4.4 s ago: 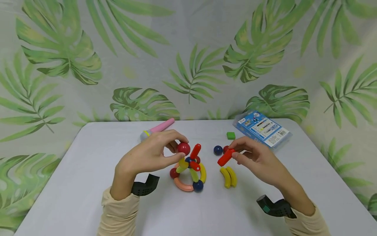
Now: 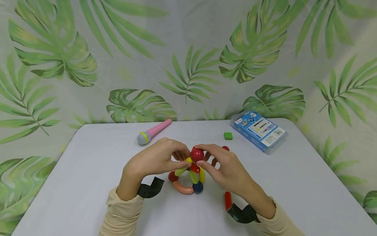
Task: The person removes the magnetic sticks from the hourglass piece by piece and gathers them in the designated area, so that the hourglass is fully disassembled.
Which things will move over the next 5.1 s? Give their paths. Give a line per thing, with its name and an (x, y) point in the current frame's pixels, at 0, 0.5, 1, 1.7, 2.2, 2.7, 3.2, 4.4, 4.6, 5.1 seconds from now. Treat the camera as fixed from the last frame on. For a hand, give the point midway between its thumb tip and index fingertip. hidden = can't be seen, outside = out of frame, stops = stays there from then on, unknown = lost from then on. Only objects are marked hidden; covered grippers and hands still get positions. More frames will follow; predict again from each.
red magnetic ball: (197, 155) (220, 138) (232, 138) (236, 149) (235, 151) (237, 152) (234, 150) stops
yellow curved magnetic stick: (188, 161) (185, 160) (185, 160) (185, 159) (185, 159) (185, 159) (185, 159) (187, 155) (188, 155) (202, 155)
left hand: (193, 164) (188, 163) (188, 163) (188, 163) (188, 163) (188, 163) (188, 163) (189, 159) (191, 158) (205, 158)
right hand: (199, 156) (222, 140) (233, 138) (238, 148) (238, 146) (239, 147) (236, 149) (222, 146) (216, 150) (206, 156)

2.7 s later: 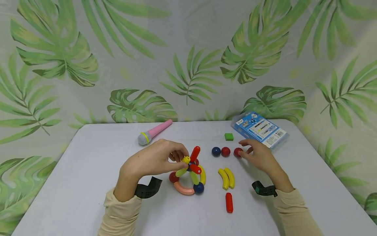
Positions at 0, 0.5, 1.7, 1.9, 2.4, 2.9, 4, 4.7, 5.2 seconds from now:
yellow curved magnetic stick: (186, 160) (186, 160) (188, 156) (189, 156) (203, 156) (209, 152) (238, 172) (236, 175) (237, 175)
left hand: (189, 164) (189, 164) (190, 160) (192, 159) (206, 159) (205, 159) (200, 161) (198, 166) (197, 166)
right hand: (240, 148) (237, 150) (223, 147) (218, 151) (207, 157) (211, 153) (238, 165) (235, 168) (237, 166)

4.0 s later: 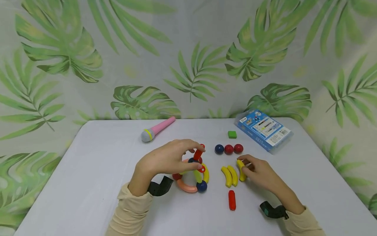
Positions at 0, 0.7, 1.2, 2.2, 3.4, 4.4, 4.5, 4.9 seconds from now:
left hand: (204, 159) (201, 164) (201, 164) (204, 168) (206, 162) (201, 165) stops
right hand: (241, 163) (238, 166) (241, 164) (236, 202) (233, 208) (200, 169) (201, 169) (203, 167)

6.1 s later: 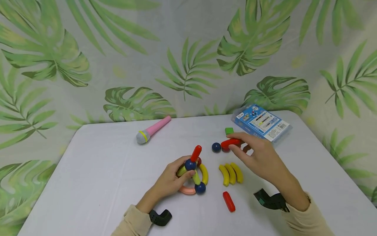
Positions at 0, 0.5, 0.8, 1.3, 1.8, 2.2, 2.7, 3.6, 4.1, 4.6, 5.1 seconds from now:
red magnetic stick: (231, 143) (237, 171) (239, 185) (238, 198) (233, 199) stops
red magnetic stick: (196, 153) (196, 153) (196, 153) (196, 153) (196, 153) (196, 153) (196, 153) (200, 159) (201, 162) (202, 162) (215, 154)
right hand: (231, 144) (242, 171) (242, 183) (240, 193) (233, 191) (227, 170) (203, 155) (204, 157) (207, 163) (209, 161) (223, 153)

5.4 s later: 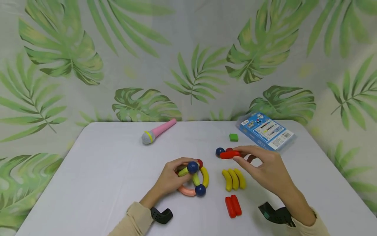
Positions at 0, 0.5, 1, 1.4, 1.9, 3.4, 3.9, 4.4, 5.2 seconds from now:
red magnetic stick: (230, 154) (242, 154) (247, 180) (244, 197) (243, 203) stops
dark blue magnetic ball: (193, 167) (193, 167) (193, 167) (193, 167) (193, 167) (193, 167) (202, 172) (204, 174) (205, 175)
left hand: (198, 167) (198, 168) (198, 168) (198, 168) (198, 168) (200, 171) (201, 172) (201, 176) (203, 178)
right hand: (238, 155) (251, 155) (251, 175) (244, 190) (243, 196) (205, 168) (200, 173) stops

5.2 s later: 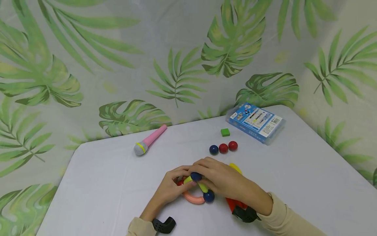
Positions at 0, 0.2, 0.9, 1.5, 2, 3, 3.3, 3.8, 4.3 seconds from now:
dark blue magnetic ball: (196, 176) (197, 176) (200, 170) (220, 146) (238, 137) (241, 141) stops
right hand: (196, 176) (197, 176) (200, 171) (220, 149) (239, 138) (245, 139) (239, 138) (205, 171) (201, 176)

